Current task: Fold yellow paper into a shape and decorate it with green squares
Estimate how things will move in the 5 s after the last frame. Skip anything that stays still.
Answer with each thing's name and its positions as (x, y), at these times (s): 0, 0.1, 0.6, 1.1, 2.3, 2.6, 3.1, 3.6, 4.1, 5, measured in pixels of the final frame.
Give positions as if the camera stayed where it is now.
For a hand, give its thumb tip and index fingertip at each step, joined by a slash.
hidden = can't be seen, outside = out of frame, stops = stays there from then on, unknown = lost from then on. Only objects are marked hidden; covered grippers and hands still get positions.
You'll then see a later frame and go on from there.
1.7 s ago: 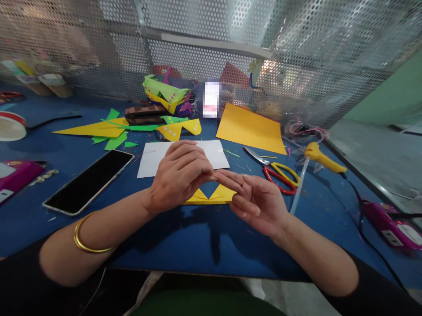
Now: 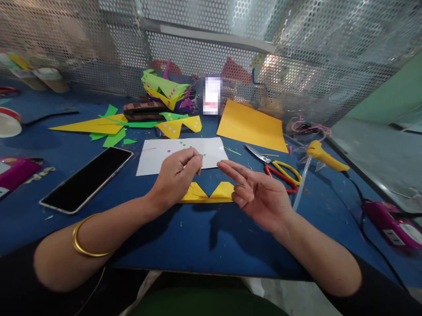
folded yellow paper shape: (209, 199) (209, 199) (209, 199) (211, 197) (214, 174) (206, 170) (202, 167) (204, 176) (210, 173) (207, 167)
left hand: (199, 157)/(198, 175) (203, 158)/(202, 174) (215, 167)/(204, 182) (215, 166)/(208, 180) (214, 168)/(209, 174) (208, 162)/(204, 167) (208, 160)/(201, 171) (214, 171)/(208, 176) (214, 163)/(210, 177) (210, 161)/(206, 168)
right hand: (245, 172)/(228, 163) (243, 173)/(230, 161) (243, 169)/(238, 171) (213, 202)/(211, 193) (237, 168)/(233, 164) (239, 162)/(244, 185) (235, 165)/(237, 162) (215, 192)/(217, 184) (216, 192)/(221, 181) (242, 160)/(250, 186)

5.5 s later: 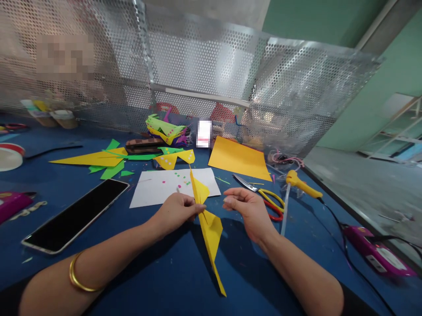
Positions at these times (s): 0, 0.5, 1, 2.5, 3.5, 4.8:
left hand: (208, 206)/(194, 220) (204, 199)/(202, 205) (211, 208)/(212, 209) (210, 206)/(210, 208) (215, 215)/(205, 228) (196, 204)/(198, 207)
right hand: (222, 199)/(224, 194) (222, 200)/(220, 195) (218, 206)/(214, 201) (223, 208)/(210, 202) (208, 219)/(208, 214) (208, 221)/(212, 219)

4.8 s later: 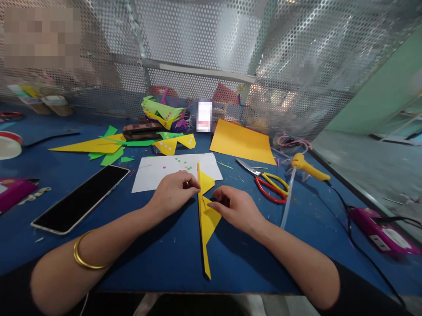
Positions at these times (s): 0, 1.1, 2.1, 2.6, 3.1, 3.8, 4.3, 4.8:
folded yellow paper shape: (202, 199) (202, 199) (202, 199) (202, 199) (202, 199) (207, 195) (205, 193) (219, 190)
left hand: (197, 188)/(199, 191) (212, 189)/(212, 184) (215, 189)/(213, 188) (211, 187)/(204, 192) (201, 174)/(190, 188) (212, 189)/(202, 197) (211, 188)/(199, 198) (222, 187)/(214, 198)
right hand: (210, 204)/(213, 202) (215, 195)/(214, 194) (222, 192)/(227, 200) (230, 180)/(234, 190) (213, 199)/(220, 203) (213, 202)/(220, 207) (202, 210)/(208, 203) (207, 203)/(214, 189)

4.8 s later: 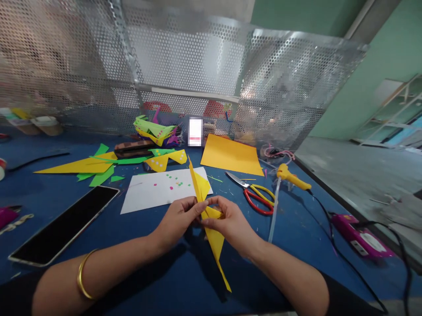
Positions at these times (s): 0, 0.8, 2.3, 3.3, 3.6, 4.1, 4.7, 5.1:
folded yellow paper shape: (206, 209) (199, 221) (200, 218) (198, 214) (198, 211) (197, 200) (193, 194) (189, 191)
left hand: (210, 205)/(203, 216) (205, 212)/(200, 227) (206, 213)/(203, 223) (203, 209)/(196, 220) (204, 205)/(195, 217) (205, 212)/(198, 223) (208, 211)/(204, 217) (204, 209)/(201, 214)
right hand: (196, 222)/(203, 207) (192, 235)/(200, 220) (195, 228)/(201, 214) (198, 220)/(202, 211) (202, 216)/(205, 211) (203, 213)/(207, 203) (197, 224)/(204, 205) (197, 227)/(202, 211)

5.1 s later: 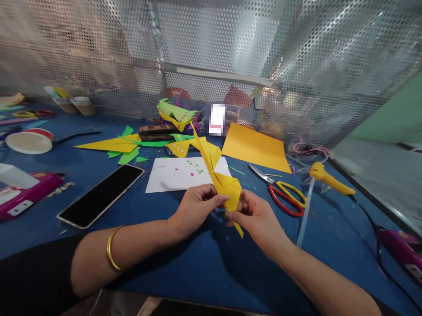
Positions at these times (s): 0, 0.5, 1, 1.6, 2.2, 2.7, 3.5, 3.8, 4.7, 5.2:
folded yellow paper shape: (216, 177) (213, 177) (213, 172) (227, 190) (217, 212) stops
left hand: (229, 198)/(224, 203) (228, 198)/(224, 199) (224, 189)/(215, 193) (230, 203)/(222, 215) (218, 249)/(216, 255) (221, 245)/(216, 246) (218, 233)/(210, 242) (216, 233)/(209, 236) (217, 260)/(220, 241) (217, 267)/(225, 240)
right hand: (221, 215)/(225, 200) (220, 213)/(222, 203) (233, 202)/(230, 193) (229, 220)/(222, 226) (224, 248)/(223, 251) (227, 238)/(223, 242) (227, 236)/(229, 241) (227, 234)/(231, 235) (236, 240)/(226, 232) (232, 267)/(219, 242)

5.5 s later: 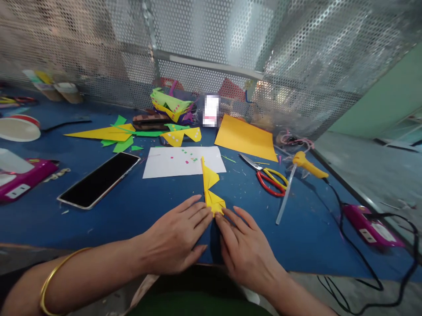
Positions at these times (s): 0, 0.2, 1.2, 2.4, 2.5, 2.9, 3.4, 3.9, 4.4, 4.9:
folded yellow paper shape: (209, 191) (208, 191) (208, 191) (209, 193) (212, 191) (214, 188) (220, 183) (212, 192) (201, 208) (223, 199)
left hand: (208, 244)/(216, 217) (210, 247)/(218, 218) (213, 246)/(216, 218) (217, 202)/(203, 182) (218, 196)/(203, 175) (216, 182)/(212, 181) (222, 183)/(219, 184) (209, 192)/(210, 193) (200, 203)/(203, 207) (218, 215)/(228, 209)
right hand: (222, 238)/(213, 218) (224, 234)/(215, 217) (227, 236)/(218, 217) (221, 242)/(211, 220) (221, 241)/(211, 219) (219, 242)/(209, 219) (221, 243)/(210, 221) (233, 191)/(232, 187) (219, 217)/(219, 222) (226, 211)/(229, 216)

